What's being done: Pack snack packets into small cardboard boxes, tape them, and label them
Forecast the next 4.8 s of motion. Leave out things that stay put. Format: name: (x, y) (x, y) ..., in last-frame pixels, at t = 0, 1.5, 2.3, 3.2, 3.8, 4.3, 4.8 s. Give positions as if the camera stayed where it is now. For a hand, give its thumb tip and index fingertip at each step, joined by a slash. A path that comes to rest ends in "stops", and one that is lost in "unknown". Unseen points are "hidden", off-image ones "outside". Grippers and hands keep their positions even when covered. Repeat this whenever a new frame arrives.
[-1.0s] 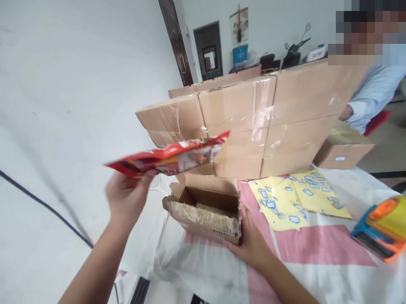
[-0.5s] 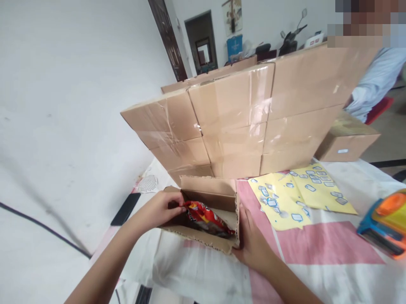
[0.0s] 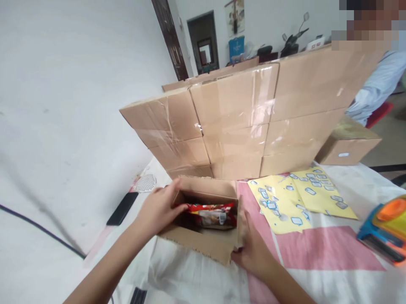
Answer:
small cardboard box with shiny taped flaps: (202, 221) (220, 215) (220, 235) (229, 251) (229, 262) stops
blue and orange tape dispenser with yellow roll: (387, 230) (387, 230) (387, 230) outside outside outside outside
left hand: (184, 203)/(181, 183) (214, 231)/(214, 205) (240, 256)/(232, 233) (259, 280)/(251, 249) outside/(260, 273) outside outside
right hand: (225, 247)/(237, 205) (249, 214)/(242, 204) (250, 257)/(252, 229) (393, 221)/(395, 217) outside unknown

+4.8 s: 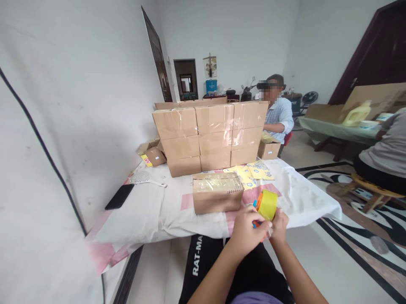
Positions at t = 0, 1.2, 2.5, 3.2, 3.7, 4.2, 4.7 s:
blue and orange tape dispenser with yellow roll: (265, 211) (284, 212) (306, 254) (275, 187) stops
strip of clear tape: hidden (272, 247) hidden (182, 173) (210, 181) (212, 173) (205, 180)
left hand: (269, 224)/(270, 230) (273, 258)/(271, 257) unknown
right hand: (279, 207)/(270, 219) (292, 201)/(287, 210) (341, 240)/(307, 246) (277, 180)/(278, 180) (215, 177)/(213, 177) (229, 159)/(229, 161) (205, 174)/(207, 179)

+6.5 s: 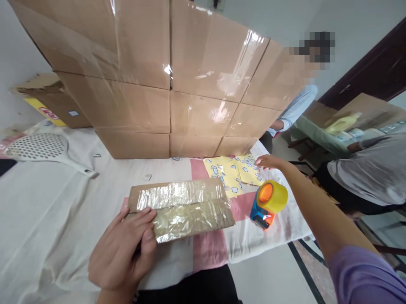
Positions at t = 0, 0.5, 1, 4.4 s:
small cardboard box with shiny taped flaps: (181, 209) (179, 215) (177, 219) (176, 204)
small blue-edged label sticker: hidden (258, 176) (262, 172) (216, 194)
right hand: (258, 167)/(256, 165) (256, 180)/(258, 176) (262, 176)/(265, 178) (221, 210)/(222, 195)

